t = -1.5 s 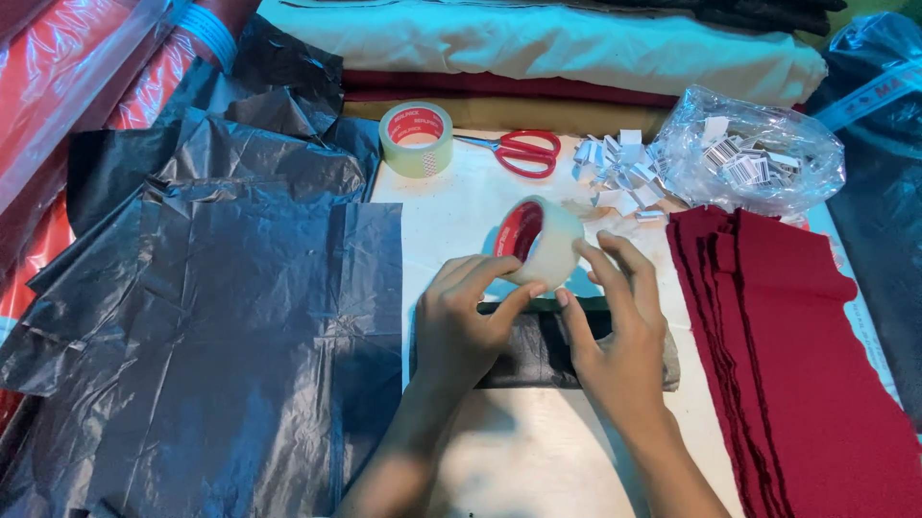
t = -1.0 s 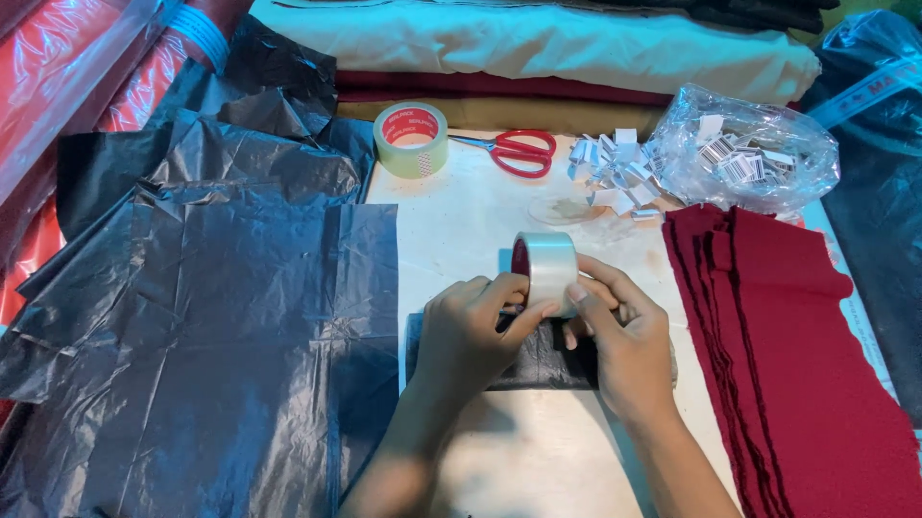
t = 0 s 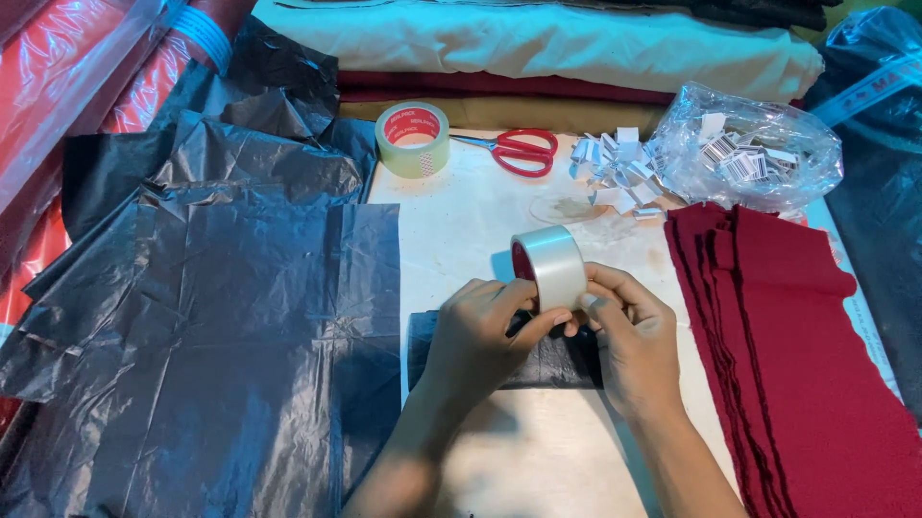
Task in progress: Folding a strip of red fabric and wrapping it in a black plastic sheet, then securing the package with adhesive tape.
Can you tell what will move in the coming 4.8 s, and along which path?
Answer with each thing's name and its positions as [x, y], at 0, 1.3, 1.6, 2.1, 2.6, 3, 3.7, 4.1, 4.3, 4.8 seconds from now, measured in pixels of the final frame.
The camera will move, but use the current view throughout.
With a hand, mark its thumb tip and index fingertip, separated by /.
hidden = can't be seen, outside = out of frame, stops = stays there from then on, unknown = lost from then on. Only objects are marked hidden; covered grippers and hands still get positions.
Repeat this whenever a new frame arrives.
clear tape roll with red core: [549, 268] [558, 275] [559, 275] [557, 273] [517, 264] [521, 265] [516, 258] [522, 261] [525, 253] [540, 269]
left hand: [576, 313]/[545, 309] [578, 324]/[549, 320] [577, 321]/[551, 318] [578, 321]/[542, 322] [547, 301]/[539, 289] [546, 306]/[549, 295] [535, 307]/[531, 309] [535, 312]/[522, 285] [540, 302]/[514, 309] [532, 302]/[537, 269]
right hand: [581, 300]/[570, 269] [600, 309]/[583, 291] [597, 314]/[582, 288] [597, 301]/[588, 289] [564, 295]/[570, 268] [572, 297]/[575, 287] [552, 305]/[568, 307] [559, 313]/[558, 314] [556, 322]/[559, 329] [574, 291]/[581, 299]

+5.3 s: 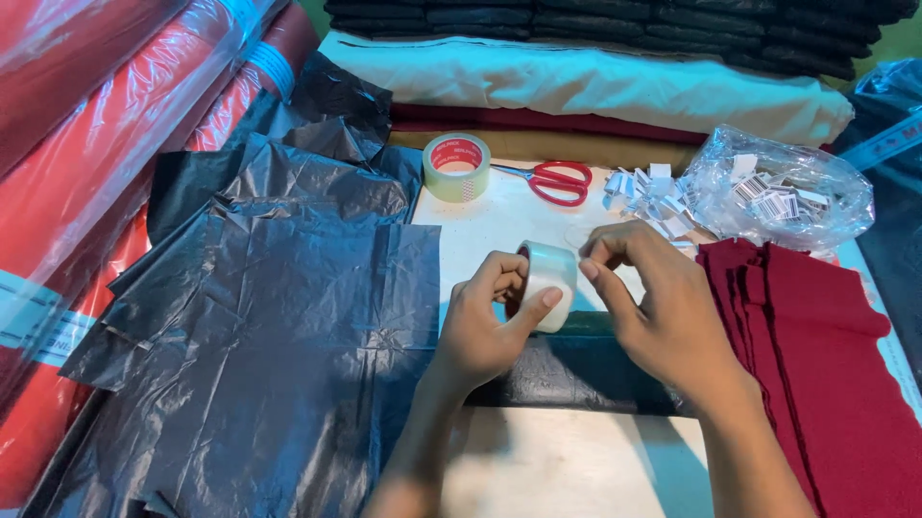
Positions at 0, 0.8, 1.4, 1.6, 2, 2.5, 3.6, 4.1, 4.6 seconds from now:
clear tape roll with red core: [545, 285] [524, 291] [527, 288] [527, 291] [530, 295] [533, 296] [530, 296] [530, 296] [526, 276]
red-handled scissors: [547, 180] [547, 180] [549, 187] [563, 200] [639, 232] [628, 276] [635, 258] [582, 257] [591, 256]
left hand: [556, 294]/[540, 280] [540, 281]/[534, 239] [544, 283]/[538, 238] [543, 282]/[538, 240] [543, 284]/[537, 244] [541, 285]/[538, 245] [540, 287]/[530, 231] [545, 292]/[539, 259] [524, 269]/[503, 227]
right hand: [586, 266]/[596, 269] [563, 241]/[552, 234] [563, 201]/[556, 168] [572, 221]/[574, 188] [647, 259]/[628, 212] [621, 305]/[593, 247] [625, 277]/[595, 246] [593, 274]/[580, 235] [560, 288]/[542, 286]

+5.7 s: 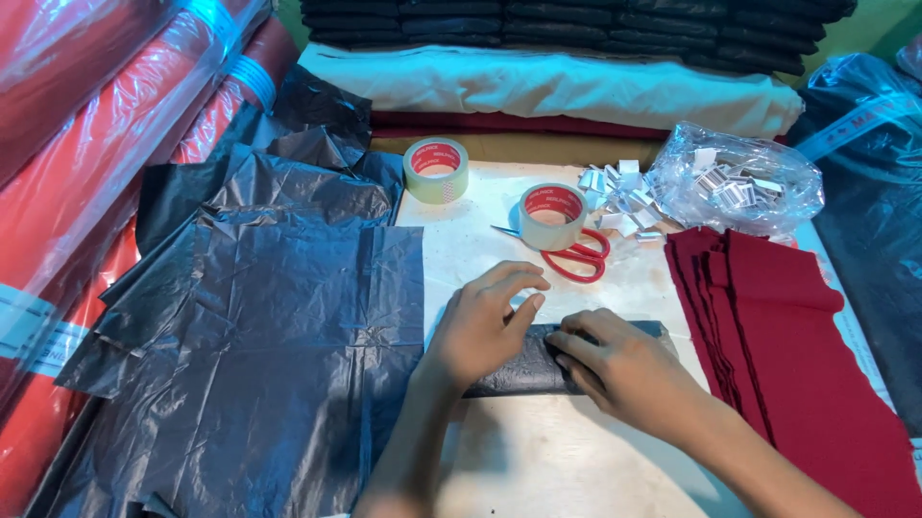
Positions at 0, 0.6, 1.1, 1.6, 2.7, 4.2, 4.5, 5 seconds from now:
black plastic-wrapped package: [545, 361] [572, 370] [575, 369] [565, 366] [559, 367] [567, 365] [568, 366] [551, 365]
left hand: [541, 298]/[547, 288] [544, 350]/[569, 333] [546, 362]/[564, 348] [533, 363]/[543, 351] [523, 392]/[549, 363] [546, 402]/[530, 340] [559, 382]/[552, 346] [519, 415]/[488, 339]
right hand: [564, 363]/[553, 335] [593, 329]/[589, 306] [586, 318]/[588, 317] [595, 329]/[591, 341] [557, 335]/[560, 328] [637, 350]/[617, 328] [631, 358]/[629, 341] [588, 411]/[605, 329]

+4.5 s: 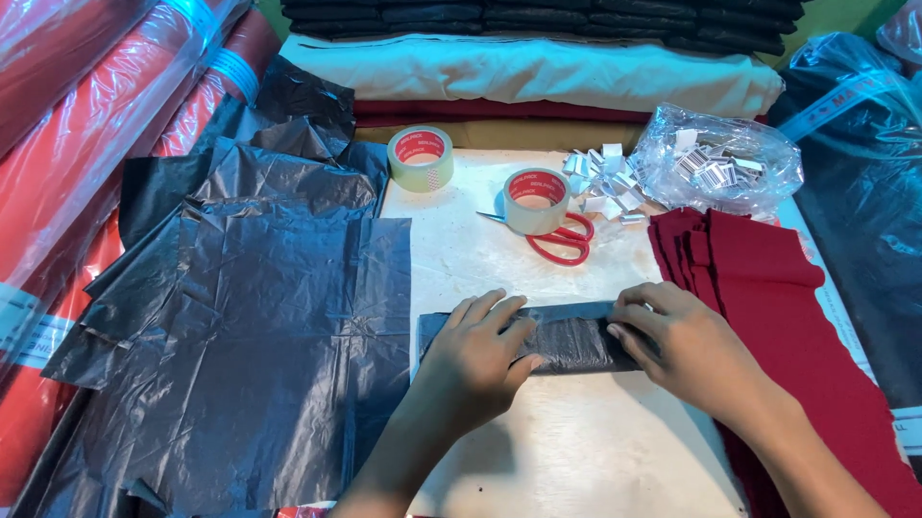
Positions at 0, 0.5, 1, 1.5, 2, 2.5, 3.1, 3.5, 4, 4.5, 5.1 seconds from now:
black plastic-wrapped package: [549, 340] [534, 341] [531, 337] [535, 339] [534, 342] [539, 340] [535, 346] [536, 352] [542, 360] [535, 373] [538, 383]
left hand: [542, 358]/[535, 323] [505, 393]/[474, 319] [536, 406]/[531, 327] [512, 391]/[469, 322] [523, 399]/[472, 322] [530, 383]/[513, 316] [546, 325]/[551, 307] [576, 319]/[556, 310] [524, 321]/[514, 321] [526, 286]/[532, 290] [531, 281]/[532, 293]
right hand: [614, 335]/[614, 319] [572, 386]/[589, 307] [558, 388]/[583, 312] [536, 383]/[538, 310] [536, 385]/[528, 314] [533, 380]/[555, 299] [557, 379]/[582, 320] [575, 372]/[589, 317] [571, 283]/[578, 263] [550, 288]/[555, 260] [559, 297]/[579, 299]

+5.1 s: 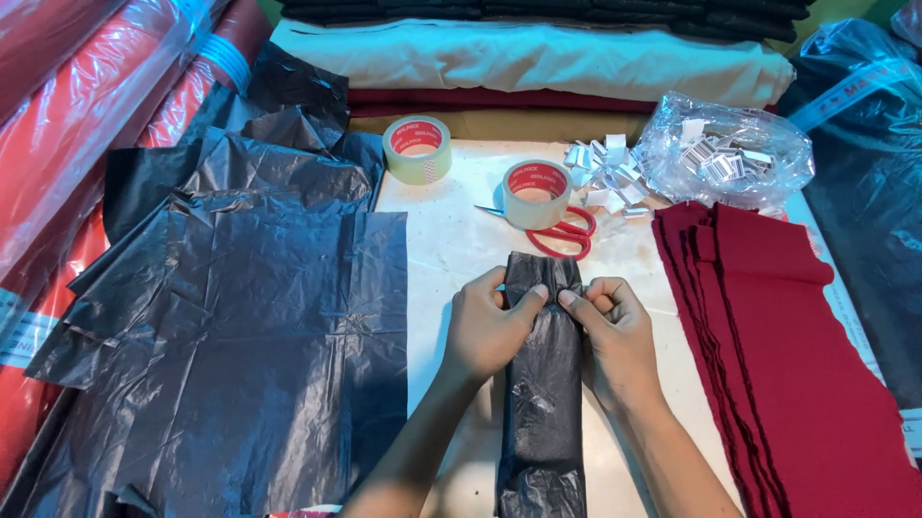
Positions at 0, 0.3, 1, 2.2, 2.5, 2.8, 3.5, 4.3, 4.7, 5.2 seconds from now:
black plastic-wrapped package: [543, 386] [546, 392] [547, 401] [548, 410] [549, 411] [546, 410] [550, 403] [538, 407] stops
left hand: [536, 281]/[538, 293] [533, 280]/[535, 292] [539, 288]/[543, 297] [559, 315]/[554, 315] [561, 322]/[556, 318] [563, 326]/[554, 321] [567, 318]/[547, 329] [557, 319]/[547, 323] [535, 298]/[539, 309] [536, 289]/[526, 306]
right hand: [565, 296]/[586, 298] [565, 300]/[588, 291] [574, 303]/[595, 286] [576, 325]/[573, 314] [579, 326]/[579, 324] [581, 328]/[580, 318] [585, 321]/[593, 316] [608, 292]/[604, 271] [558, 315]/[574, 277] [565, 311]/[590, 277]

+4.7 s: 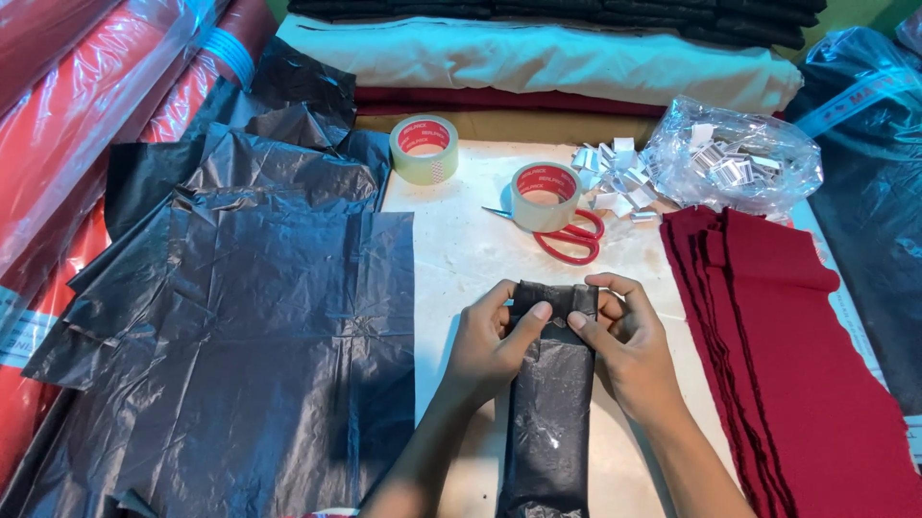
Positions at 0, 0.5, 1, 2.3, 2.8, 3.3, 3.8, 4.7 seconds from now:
left hand: [547, 299]/[550, 310] [548, 290]/[537, 307] [540, 292]/[536, 304] [551, 295]/[535, 305] [542, 295]/[535, 303] [535, 299]/[537, 287] [532, 311]/[534, 308] [548, 316]/[552, 310]
right hand: [568, 317]/[584, 278] [575, 313]/[600, 279] [563, 318]/[578, 311] [563, 335]/[560, 330] [570, 330]/[567, 322] [571, 321]/[577, 320] [571, 322]/[566, 315] [566, 312]/[565, 302]

